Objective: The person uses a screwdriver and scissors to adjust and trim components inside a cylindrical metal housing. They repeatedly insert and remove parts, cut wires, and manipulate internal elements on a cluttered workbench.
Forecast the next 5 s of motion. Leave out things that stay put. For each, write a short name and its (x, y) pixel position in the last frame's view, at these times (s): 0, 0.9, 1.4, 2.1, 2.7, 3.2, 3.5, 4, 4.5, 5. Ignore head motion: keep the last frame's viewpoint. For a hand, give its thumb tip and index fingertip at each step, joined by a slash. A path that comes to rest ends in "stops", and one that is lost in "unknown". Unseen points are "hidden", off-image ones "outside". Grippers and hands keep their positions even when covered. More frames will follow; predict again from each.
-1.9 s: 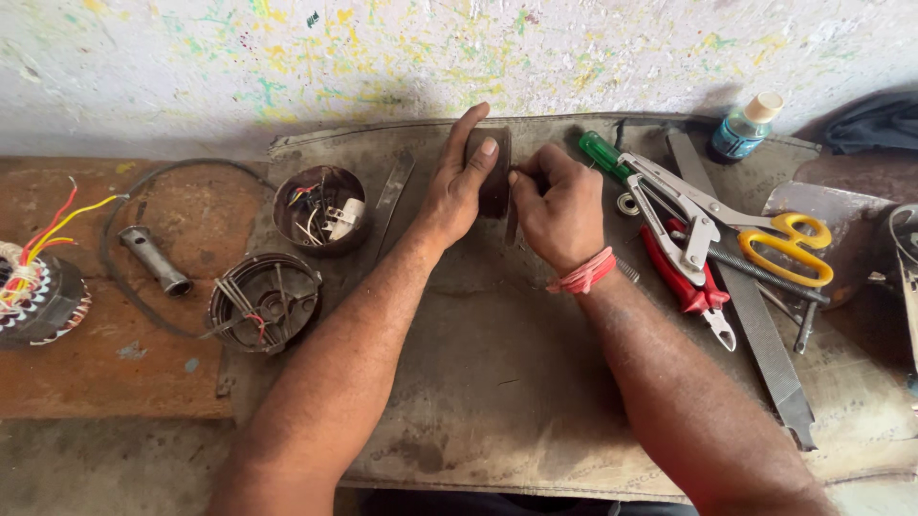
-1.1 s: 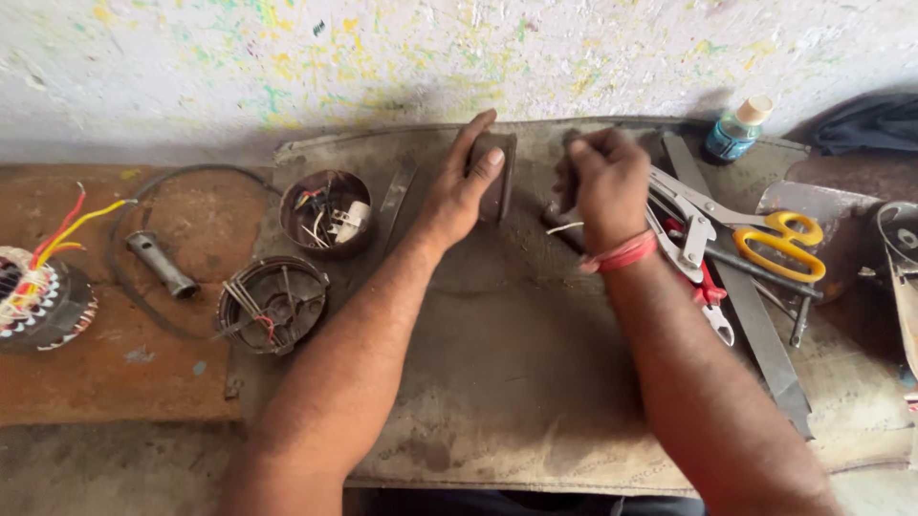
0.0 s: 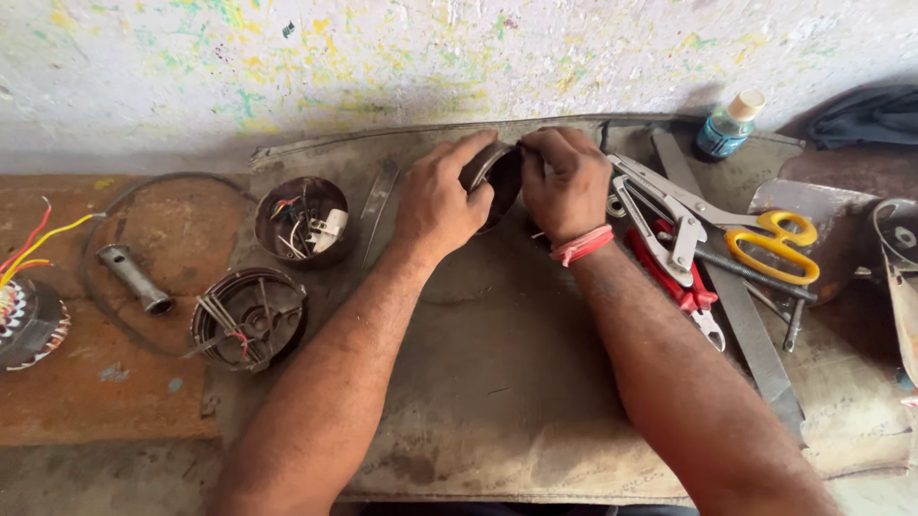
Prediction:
left hand: (482, 179)/(488, 130) (485, 177)/(492, 131) (482, 181)/(493, 133) (481, 179)/(494, 131) (480, 182)/(491, 132) (484, 192)/(468, 149) (482, 190)/(496, 121) (485, 191)/(494, 129) stops
right hand: (535, 147)/(534, 139) (521, 168)/(507, 152) (521, 171)/(505, 153) (508, 177)/(493, 163) (521, 162)/(517, 150) (548, 164)/(553, 157) (549, 161)/(555, 154) (547, 158)/(545, 149) (537, 157)/(532, 150) (528, 161)/(518, 155)

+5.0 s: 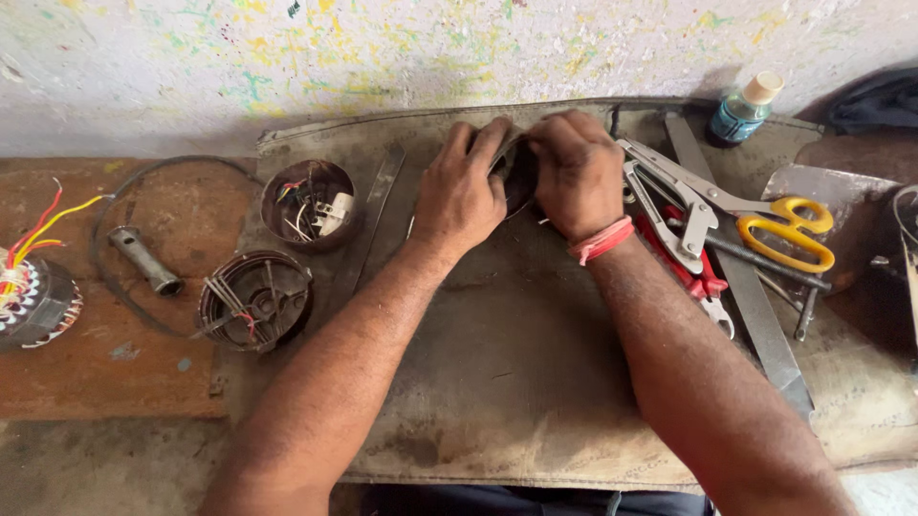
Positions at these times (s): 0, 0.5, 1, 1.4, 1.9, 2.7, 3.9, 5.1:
dark cylindrical metal housing: (516, 172) (506, 178) (502, 178) (506, 176) (510, 177) (519, 170) (535, 169) (532, 168)
left hand: (490, 178)/(501, 118) (496, 172)/(501, 117) (491, 171)/(499, 116) (494, 165)/(501, 113) (493, 166)/(506, 115) (487, 174)/(504, 114) (504, 178)/(518, 110) (499, 176)/(513, 109)
right hand: (539, 145)/(529, 138) (524, 152)/(515, 144) (519, 151)/(506, 144) (525, 151)/(516, 144) (527, 156)/(517, 146) (539, 144)/(533, 136) (557, 143)/(562, 134) (578, 134)/(574, 122)

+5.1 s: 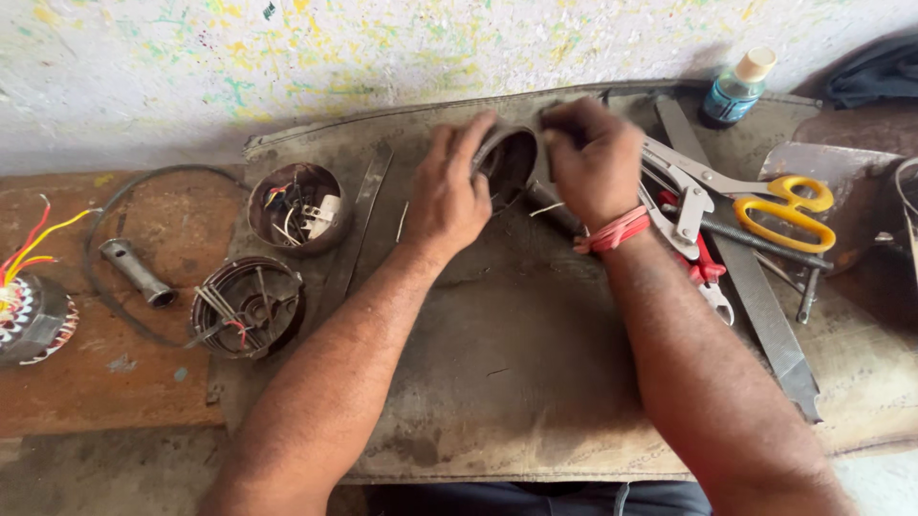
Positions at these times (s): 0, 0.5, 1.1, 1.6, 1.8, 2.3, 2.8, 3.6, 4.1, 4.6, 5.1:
dark cylindrical metal housing: (505, 166) (482, 165) (473, 179) (458, 166) (457, 164) (462, 156) stops
yellow-handled scissors: (723, 185) (723, 185) (726, 191) (720, 127) (544, 204) (595, 76) (531, 77) (571, 97) (584, 106) (599, 110) (653, 98)
left hand: (480, 175)/(488, 107) (503, 176)/(467, 132) (501, 198)/(474, 148) (491, 174)/(453, 100) (492, 173)/(450, 104) (441, 124)/(434, 85) (507, 181)/(502, 152) (523, 191)/(507, 189) (523, 198)/(510, 207) (520, 203)/(495, 217) (408, 123)/(390, 156)
right hand: (555, 128)/(551, 116) (658, 129)/(660, 126) (700, 180)/(691, 147) (746, 79)/outside (663, 103)/(666, 27) (625, 78)/(592, 96) (576, 142)/(553, 142) (533, 182)/(538, 182) (540, 185)/(537, 184) (564, 176)/(560, 187) (577, 164)/(568, 166)

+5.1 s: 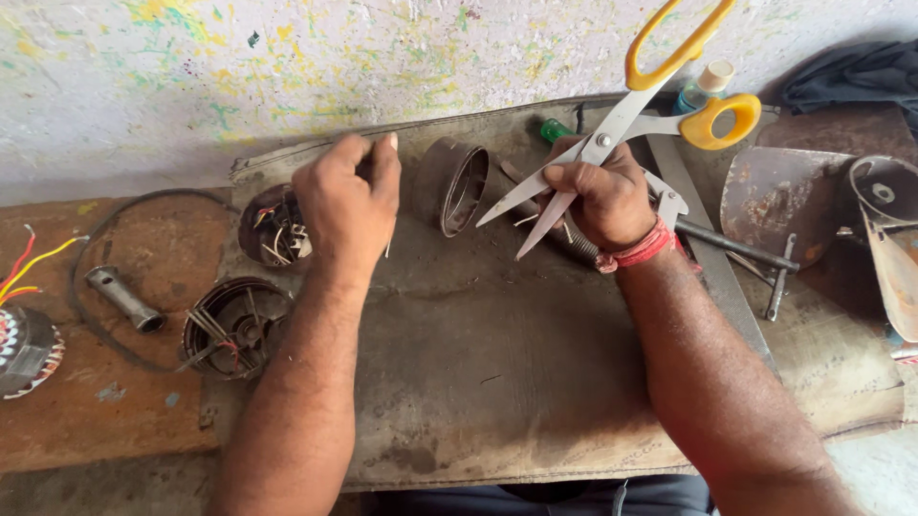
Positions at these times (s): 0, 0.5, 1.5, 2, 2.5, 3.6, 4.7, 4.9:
yellow-handled scissors: (610, 135) (618, 132) (659, 116) (721, 101) (636, 125) (638, 169) stops
left hand: (390, 142)/(374, 175) (374, 161)/(364, 150) (507, 211)/(510, 212) (547, 267)/(520, 273) (511, 212)/(501, 193) (499, 207)/(507, 238) (480, 214)/(452, 157) (486, 244)/(448, 146)
right hand: (561, 176)/(552, 178) (565, 165)/(556, 158) (610, 130)/(595, 124) (667, 97)/(640, 94) (582, 145)/(568, 143) (524, 218)/(514, 201) (512, 176)/(515, 157) (507, 178)/(516, 157)

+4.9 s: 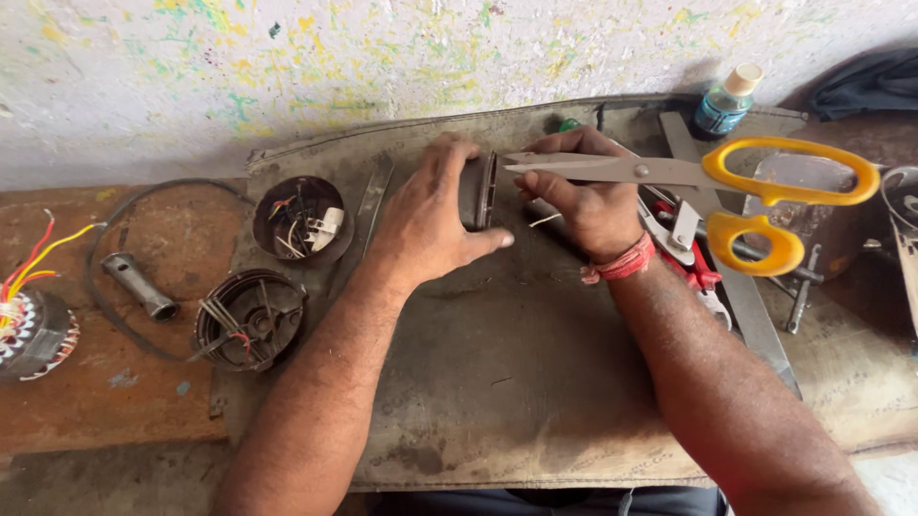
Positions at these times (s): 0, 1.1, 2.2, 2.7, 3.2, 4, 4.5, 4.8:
yellow-handled scissors: (658, 173) (652, 196) (645, 176) (647, 171) (645, 203) (628, 185) (625, 173) (631, 240)
left hand: (505, 244)/(470, 144) (517, 224)/(488, 138) (489, 166)/(488, 141) (488, 167)/(487, 141) (488, 166)/(485, 141) (483, 152)/(485, 137) (482, 141)/(486, 138) (481, 139)/(487, 141)
right hand: (530, 179)/(540, 158) (548, 159)/(539, 157) (537, 142)/(533, 146) (539, 150)/(532, 156) (539, 170)/(533, 173) (531, 142)/(527, 147) (527, 132)/(526, 138) (532, 192)/(528, 197)

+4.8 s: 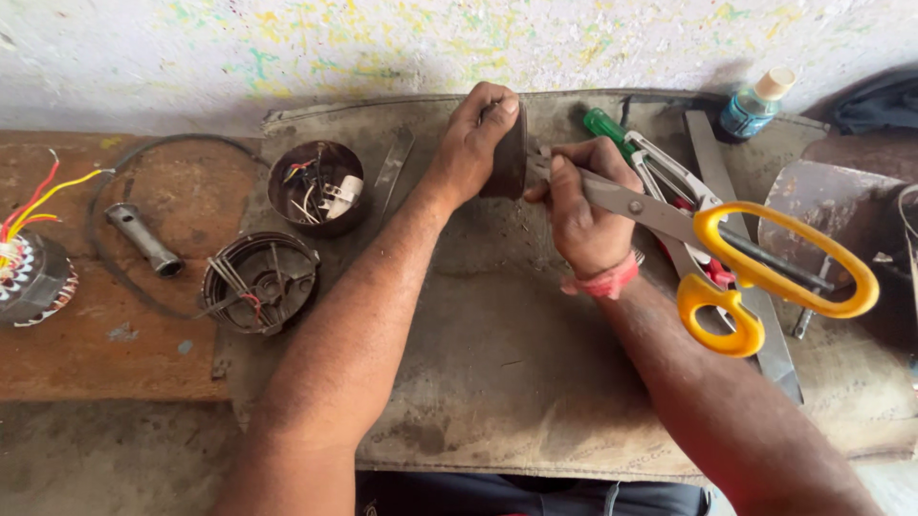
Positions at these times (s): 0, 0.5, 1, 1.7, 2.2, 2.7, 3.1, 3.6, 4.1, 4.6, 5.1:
dark cylindrical metal housing: (503, 151) (501, 158) (505, 156) (503, 171) (498, 151) (496, 150) (494, 155) (492, 155) (498, 155) (501, 154) (491, 169)
yellow-handled scissors: (654, 214) (655, 213) (666, 200) (677, 179) (652, 199) (657, 169) (662, 147) (654, 176) (651, 200) (648, 215) (657, 178)
left hand: (510, 107)/(513, 112) (507, 109)/(509, 115) (512, 116)/(514, 114) (504, 119)/(497, 119) (494, 113)/(492, 92) (496, 121)/(493, 99) (496, 121)/(498, 102) (494, 117)/(499, 102) (496, 119)/(501, 102) (499, 120)/(504, 102) (489, 113)/(492, 101)
right hand: (560, 160)/(555, 165) (557, 156)/(554, 162) (563, 147)/(558, 152) (575, 131)/(568, 135) (554, 148)/(550, 150) (556, 122)/(554, 131) (559, 104)/(557, 117) (554, 129)/(553, 136) (553, 144)/(551, 149) (550, 153)/(549, 159) (560, 129)/(559, 133)

